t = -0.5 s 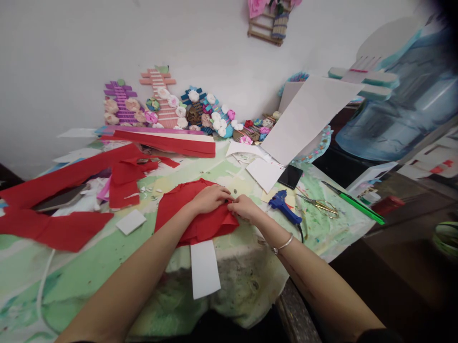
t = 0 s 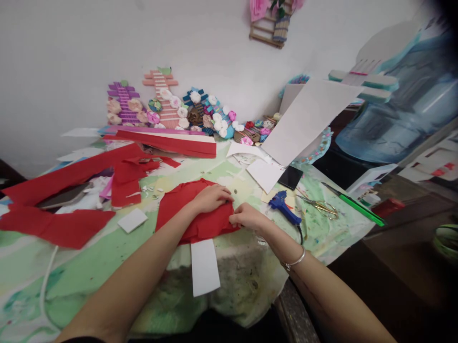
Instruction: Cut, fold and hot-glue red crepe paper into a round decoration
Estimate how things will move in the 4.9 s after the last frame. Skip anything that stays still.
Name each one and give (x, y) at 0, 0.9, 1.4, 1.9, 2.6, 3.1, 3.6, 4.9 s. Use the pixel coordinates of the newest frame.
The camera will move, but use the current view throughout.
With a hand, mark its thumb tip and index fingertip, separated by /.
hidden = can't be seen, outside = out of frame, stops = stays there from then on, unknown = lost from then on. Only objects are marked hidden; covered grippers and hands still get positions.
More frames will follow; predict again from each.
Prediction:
red crepe-covered round piece with white handle: (198, 214) (199, 214) (198, 214) (198, 215) (194, 247) (194, 247) (196, 247) (188, 234)
gold-handled scissors: (319, 205) (319, 205) (319, 205) (319, 205) (319, 205) (319, 205) (319, 205) (278, 261)
right hand: (232, 219)/(234, 224) (230, 207)/(237, 218) (231, 211)/(234, 218) (232, 212)/(231, 216) (235, 211)/(231, 210) (242, 217)/(242, 220) (287, 204)/(285, 206) (279, 257)/(269, 262)

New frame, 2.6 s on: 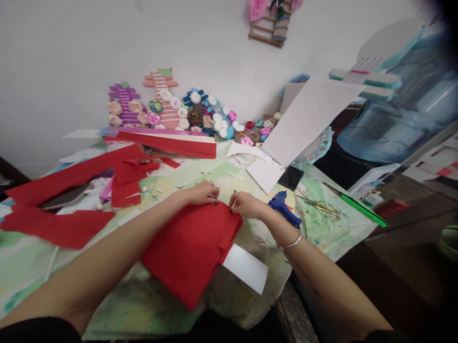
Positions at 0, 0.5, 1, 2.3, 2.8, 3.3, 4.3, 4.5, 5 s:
red crepe-covered round piece with white handle: (193, 248) (193, 248) (195, 248) (186, 235) (184, 235) stops
gold-handled scissors: (320, 206) (320, 206) (320, 206) (275, 263) (244, 249) (240, 243) stops
left hand: (215, 202)/(214, 200) (215, 202)/(214, 200) (216, 201)/(215, 199) (231, 286)/(244, 275) (224, 297)/(245, 275) (228, 282)/(238, 269) (229, 227)/(227, 234) (228, 228)/(227, 234) (228, 230)/(231, 228)
right hand: (234, 212)/(230, 211) (241, 218)/(240, 222) (286, 204)/(284, 207) (277, 259)/(267, 264) (242, 235)/(234, 248) (240, 229)/(234, 241) (234, 228)/(235, 241) stops

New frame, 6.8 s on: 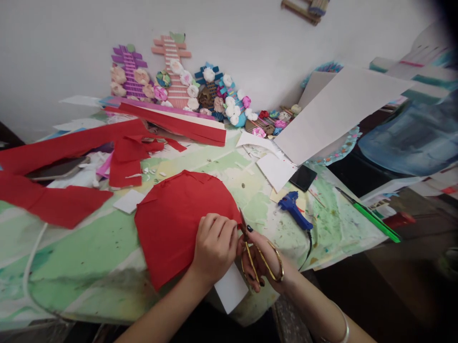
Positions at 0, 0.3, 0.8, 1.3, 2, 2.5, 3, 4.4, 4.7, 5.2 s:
red crepe-covered round piece with white handle: (184, 224) (184, 224) (184, 223) (184, 223) (184, 223) (186, 220) (200, 223) (199, 222) (192, 227) (180, 233)
gold-handled scissors: (250, 248) (250, 245) (247, 239) (249, 239) (247, 235) (295, 223) (333, 217) (261, 213) (247, 198) (231, 207)
left hand: (235, 227)/(236, 230) (235, 228)/(235, 232) (235, 229)/(236, 233) (235, 230)/(236, 236) (235, 230)/(237, 238) (216, 214)/(218, 215) (202, 205)/(204, 200) (204, 200)/(210, 199) (193, 199)/(201, 199) (188, 203)/(198, 204)
right hand: (248, 228)/(237, 255) (246, 224)/(245, 263) (243, 219)/(245, 253) (244, 216)/(243, 248) (238, 212)/(244, 242) (286, 222)/(281, 232) (330, 217)/(341, 216) (258, 220)/(254, 213) (251, 208)/(240, 200) (237, 208)/(220, 208)

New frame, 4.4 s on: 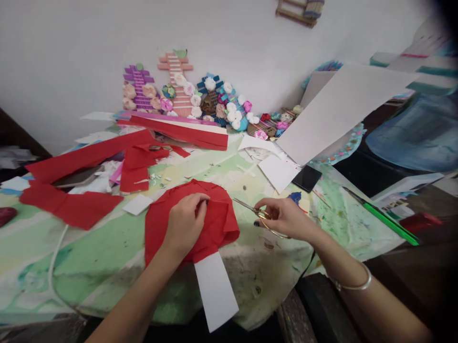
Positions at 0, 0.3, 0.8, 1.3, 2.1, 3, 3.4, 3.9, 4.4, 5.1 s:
red crepe-covered round piece with white handle: (199, 223) (192, 227) (184, 234) stops
gold-handled scissors: (260, 214) (245, 200) (228, 209) (224, 212) (223, 212) (215, 211) (216, 214) (208, 220) (213, 225) (205, 235)
left hand: (203, 202)/(209, 201) (192, 201)/(200, 201) (187, 205)/(197, 206) (186, 205)/(196, 206) (183, 205)/(193, 205) (181, 209)/(191, 209) (181, 208)/(190, 208) (184, 212)/(193, 212) (176, 212)/(184, 211) (178, 214)/(188, 213)
right hand: (257, 221)/(254, 214) (250, 209)/(239, 201) (237, 210)/(220, 210) (232, 214)/(214, 213) (233, 215)/(216, 210) (227, 210)/(215, 210) (227, 219)/(216, 211) (218, 219)/(205, 219) (224, 224)/(209, 217) (208, 233)/(199, 225)

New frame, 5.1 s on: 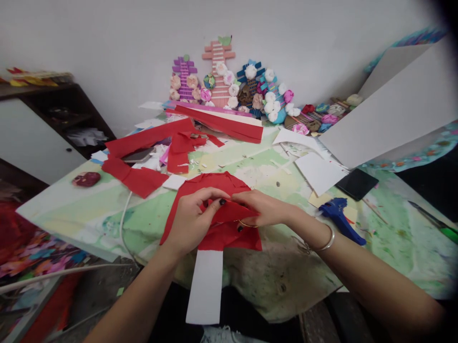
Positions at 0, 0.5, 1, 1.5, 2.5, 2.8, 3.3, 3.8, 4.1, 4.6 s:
red crepe-covered round piece with white handle: (215, 217) (212, 213) (212, 213) (214, 215) (235, 210) (243, 204) (238, 200) (238, 198) stops
gold-handled scissors: (245, 223) (245, 208) (377, 225) (396, 239) (405, 246) stops
red crepe paper offcut: hidden (186, 181) (178, 175) (173, 171) stops
left hand: (220, 199)/(228, 199) (183, 170)/(188, 166) unknown
right hand: (242, 222)/(233, 213) (255, 212)/(249, 208) (380, 235)/(383, 224) (400, 246)/(401, 244) (270, 243)/(266, 238) (267, 224)/(259, 227) (285, 237)/(268, 226) (263, 234)/(264, 227) (264, 229)/(266, 234) (264, 227)/(264, 230)

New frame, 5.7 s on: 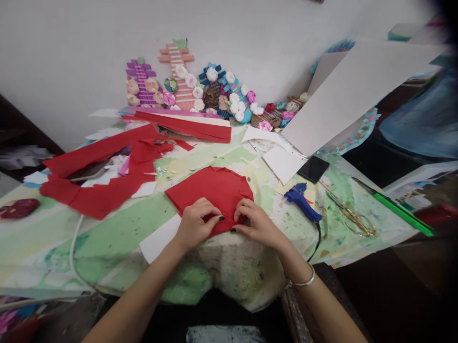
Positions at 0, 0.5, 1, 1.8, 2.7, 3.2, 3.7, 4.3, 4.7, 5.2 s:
blue hot glue gun: (302, 201) (302, 201) (302, 201) (298, 196) (271, 216) (255, 218) (257, 218) (260, 218) (263, 219) (268, 219)
left hand: (220, 214)/(222, 219) (233, 226)/(232, 223) (233, 223)/(232, 226) (229, 226)/(228, 231) (221, 221)/(221, 226) (218, 221)/(219, 226) stops
right hand: (233, 225)/(236, 224) (234, 221)/(236, 224) (240, 221)/(237, 224) (295, 201)/(301, 196) (273, 226)/(268, 233) (257, 224)/(266, 238) (258, 224)/(270, 239) (261, 224)/(270, 239) (264, 225)/(272, 239) (269, 224)/(280, 243)

